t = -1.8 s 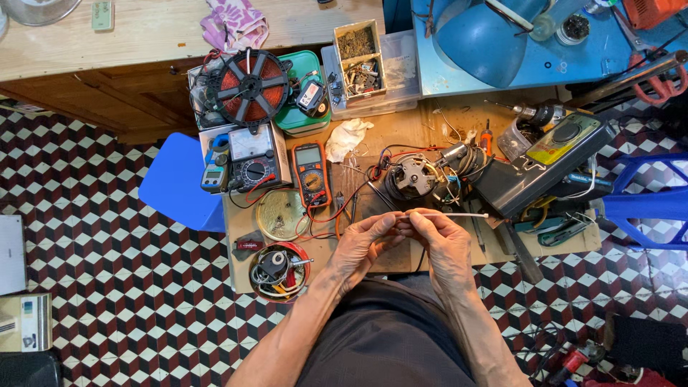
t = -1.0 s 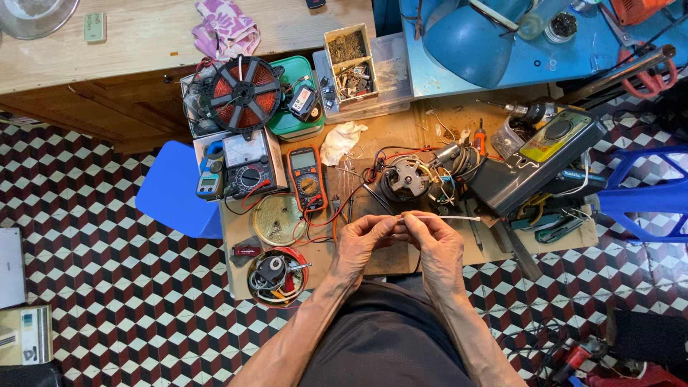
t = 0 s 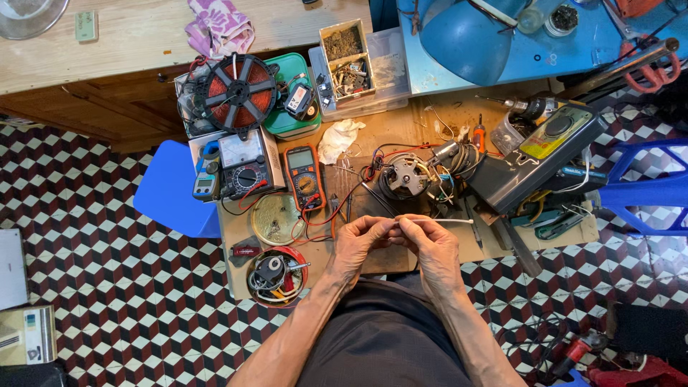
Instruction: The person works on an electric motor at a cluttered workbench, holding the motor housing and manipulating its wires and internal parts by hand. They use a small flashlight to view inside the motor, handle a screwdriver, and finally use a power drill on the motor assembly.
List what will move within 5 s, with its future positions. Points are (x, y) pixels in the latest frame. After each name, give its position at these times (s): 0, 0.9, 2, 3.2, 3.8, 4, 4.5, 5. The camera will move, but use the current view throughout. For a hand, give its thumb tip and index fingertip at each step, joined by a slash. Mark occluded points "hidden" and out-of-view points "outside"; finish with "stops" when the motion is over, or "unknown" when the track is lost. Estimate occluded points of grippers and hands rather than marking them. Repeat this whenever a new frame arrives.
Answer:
thin white sleeved wire: (436, 220) (457, 226) (442, 211) (508, 209) (505, 194) (536, 187) (630, 196) outside
left hand: (385, 223)/(390, 224) (403, 214)/(407, 203) (401, 186)/(394, 171) (252, 236)/(250, 230) (349, 241)/(343, 236) (351, 230)/(351, 220) (517, 194)/(514, 188) (516, 182)/(512, 178)
right hand: (408, 223)/(400, 218) (441, 217)/(438, 204) (433, 198)/(435, 183) (501, 199)/(499, 187) (498, 196)/(495, 178) (528, 179)/(525, 160) (627, 184)/(626, 167) outside

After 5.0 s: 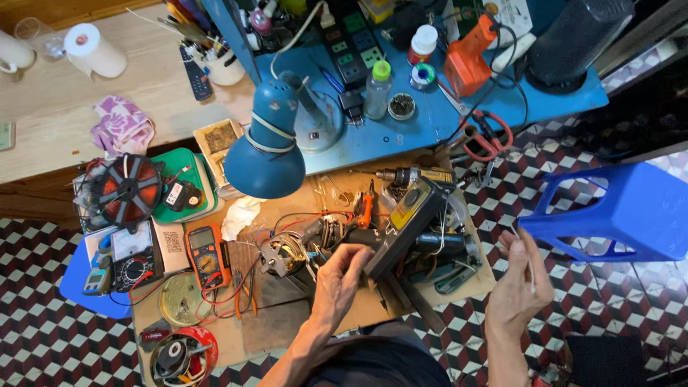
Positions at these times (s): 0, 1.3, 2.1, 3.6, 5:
thin white sleeved wire: (529, 261) (444, 283) (330, 364) (362, 259) (305, 296)
small black flashlight: (182, 196) (182, 196) (182, 196) (185, 189) (262, 267)
left hand: (365, 256)/(367, 249) (344, 314)/(337, 299) (306, 339)/(307, 314) (203, 195)/(180, 183) (265, 291)/(262, 252)
right hand: (518, 243)/(520, 230) (433, 278)/(428, 260) (316, 356)/(309, 339) (356, 257)/(352, 244) (299, 280)/(301, 264)

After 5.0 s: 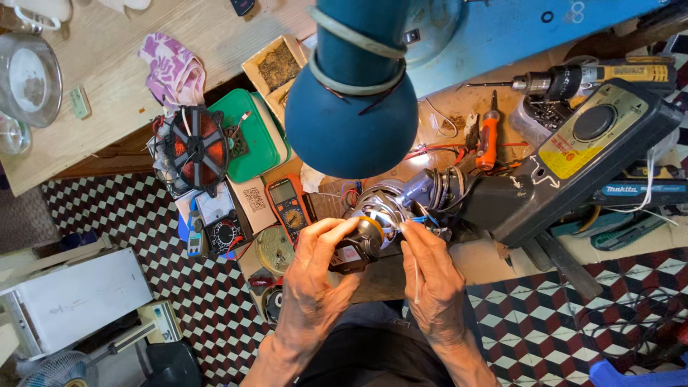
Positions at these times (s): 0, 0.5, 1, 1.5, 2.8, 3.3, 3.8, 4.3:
thin white sleeved wire: (415, 267) (410, 268) (404, 261) (421, 253) (414, 243) (408, 281) (428, 290) (436, 285)
small black flashlight: (356, 243) (350, 242) (323, 230) (314, 198) (324, 208) (332, 269) (346, 294) (359, 313)
left hand: (361, 265)/(351, 218) (362, 256)/(336, 214) (346, 239)/(316, 207) (342, 206)/(321, 180) (350, 209)/(328, 174) (358, 269)/(329, 239) (373, 289)/(338, 259) (384, 304)/(346, 281)
right hand: (404, 244)/(405, 225) (400, 244)/(401, 225) (392, 239)/(390, 217) (410, 231)/(407, 210) (405, 227)/(403, 208) (400, 265)/(399, 244) (413, 270)/(411, 249) (422, 271)/(419, 248)

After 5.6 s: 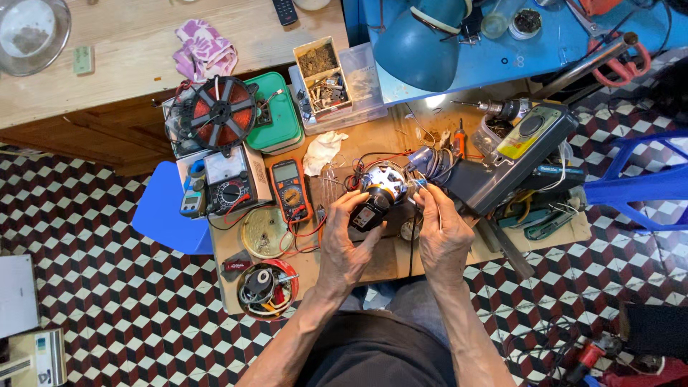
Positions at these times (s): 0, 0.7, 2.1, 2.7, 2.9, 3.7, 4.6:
thin white sleeved wire: (435, 210) (407, 227) (395, 220) (390, 215) (389, 216) (394, 211) (405, 198)
small black flashlight: (371, 211) (375, 205) (369, 206) (363, 201) (366, 203) (363, 198) (365, 206)
left hand: (383, 226)/(363, 196) (387, 225)/(364, 189) (380, 219)/(360, 198) (373, 216)/(352, 194) (376, 218)/(356, 195) (374, 213)/(353, 191) (377, 218)/(355, 196)
right hand: (427, 197)/(429, 184) (402, 215)/(404, 195) (395, 213)/(392, 189) (395, 208)/(393, 185) (395, 211)/(391, 188) (401, 204)/(395, 180) (403, 181)/(405, 170)

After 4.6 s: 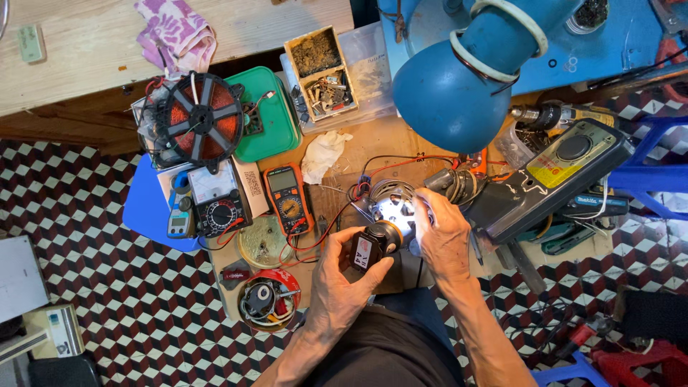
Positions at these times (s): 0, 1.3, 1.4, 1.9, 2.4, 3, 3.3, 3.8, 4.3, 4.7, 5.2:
thin white sleeved wire: (419, 226) (423, 198) (424, 198) (416, 186) (412, 184) (415, 179) (413, 183) (411, 185) (410, 188) (410, 181) hidden
small black flashlight: (374, 245) (397, 263) (397, 263) (395, 264) (396, 259) (396, 259) (393, 262) (394, 264) (395, 260) (395, 260) (377, 259)
left hand: (388, 263)/(363, 232) (414, 275)/(390, 245) (414, 275)/(390, 245) (412, 275)/(389, 245) (409, 273)/(392, 242) (407, 274)/(392, 242) (406, 274)/(390, 242) (408, 277)/(392, 246) (403, 272)/(393, 240) (405, 273)/(394, 241) (390, 272)/(373, 240)
right hand: (417, 204)/(420, 193) (416, 186)/(419, 179) (416, 187)/(419, 179) (413, 184)/(414, 178) (413, 182)/(412, 177) (412, 183)/(414, 179) (412, 185)/(415, 182) (410, 186)/(412, 184) (410, 190)/(410, 187) (407, 188)/(409, 185) (450, 221)/(446, 211)

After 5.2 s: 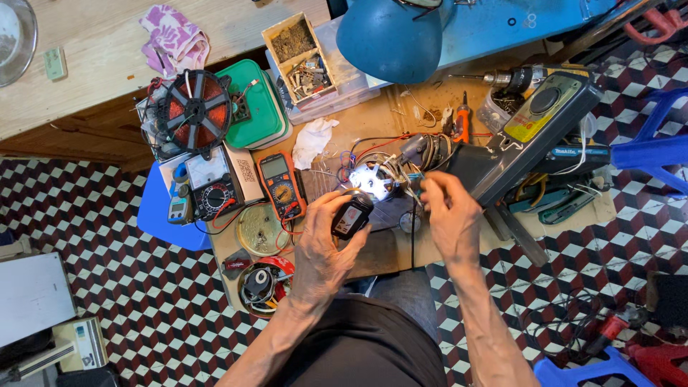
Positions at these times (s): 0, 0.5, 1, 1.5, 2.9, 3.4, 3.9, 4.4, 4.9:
small black flashlight: (351, 216) (312, 225) (330, 226) (346, 220) (362, 215) stops
metal tweezers: (341, 191) (341, 191) (389, 198) (441, 206) (415, 201) (415, 201) (414, 197) (413, 198) (422, 185)
left hand: (366, 229)/(346, 197) (331, 236)/(301, 208) (349, 241)/(321, 210) (365, 233)/(339, 200) (380, 229)/(358, 195) (378, 230)/(356, 196) stops
right hand: (429, 184)/(426, 176) (360, 228)/(360, 200) (361, 256)/(367, 251) (420, 206)/(426, 192) (397, 192)/(395, 179) (398, 193)/(396, 178) (400, 192)/(396, 175) (399, 190)/(396, 177) (401, 183)/(401, 176)

